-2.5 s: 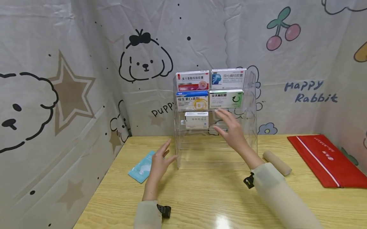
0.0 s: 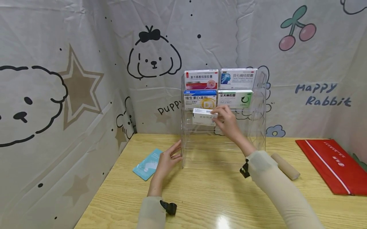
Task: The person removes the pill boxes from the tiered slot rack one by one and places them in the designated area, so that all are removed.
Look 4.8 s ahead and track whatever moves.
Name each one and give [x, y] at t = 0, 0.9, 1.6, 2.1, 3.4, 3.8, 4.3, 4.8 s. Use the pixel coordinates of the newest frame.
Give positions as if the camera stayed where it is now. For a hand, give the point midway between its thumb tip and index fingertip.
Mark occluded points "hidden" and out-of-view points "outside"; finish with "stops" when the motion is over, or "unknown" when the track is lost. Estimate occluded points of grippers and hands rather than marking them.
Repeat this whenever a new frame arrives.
small white pill box: [204, 117] [207, 120] [207, 144] [204, 159] [199, 180] stops
right hand: [211, 116] [216, 121] [216, 145] [212, 157] [206, 173] stops

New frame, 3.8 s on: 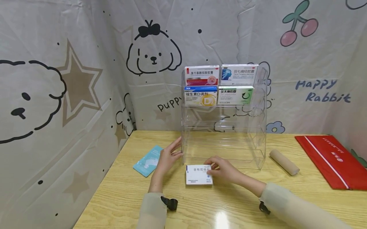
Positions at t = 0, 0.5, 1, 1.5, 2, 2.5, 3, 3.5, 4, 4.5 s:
right hand: [205, 168] [204, 168] [204, 168] [205, 167] [211, 152] [222, 129] [236, 106] [244, 92] stops

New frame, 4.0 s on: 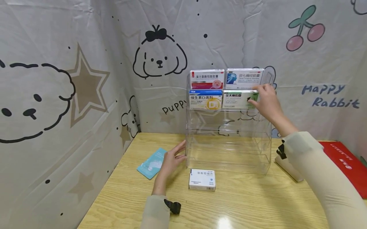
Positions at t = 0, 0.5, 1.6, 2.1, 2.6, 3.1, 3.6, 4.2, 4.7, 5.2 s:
green and white pill box: [240, 100] [240, 100] [242, 97] [243, 92] [244, 88] [246, 101] [244, 128] [243, 159] [243, 176] [243, 186]
right hand: [249, 96] [249, 98] [252, 93] [254, 90] [257, 88] [260, 103] [258, 129] [257, 158] [255, 174] [254, 180]

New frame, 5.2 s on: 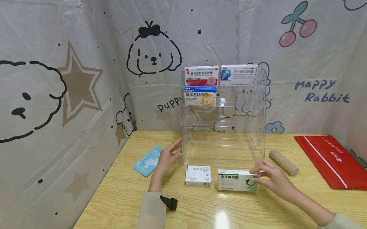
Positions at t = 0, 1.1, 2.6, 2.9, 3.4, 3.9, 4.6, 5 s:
right hand: [249, 175] [244, 171] [243, 166] [237, 153] [230, 127] [222, 104] [210, 92] [209, 94]

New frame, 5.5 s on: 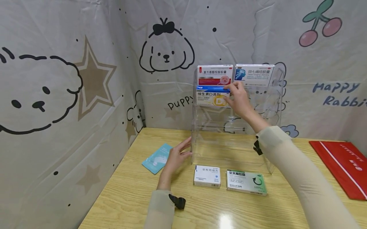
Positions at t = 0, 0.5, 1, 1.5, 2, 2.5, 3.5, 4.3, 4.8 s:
blue and orange vitamin D box: [213, 96] [213, 96] [214, 93] [217, 89] [225, 85] [229, 99] [225, 162] [216, 201] [213, 206]
right hand: [222, 93] [223, 92] [223, 89] [228, 86] [238, 85] [242, 101] [239, 161] [228, 193] [225, 197]

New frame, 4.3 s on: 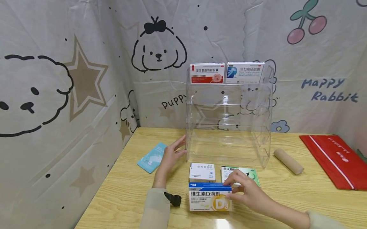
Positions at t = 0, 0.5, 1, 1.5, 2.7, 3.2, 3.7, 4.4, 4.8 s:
right hand: [222, 189] [219, 193] [217, 190] [216, 190] [220, 179] [230, 145] [241, 107] [256, 75] [260, 68]

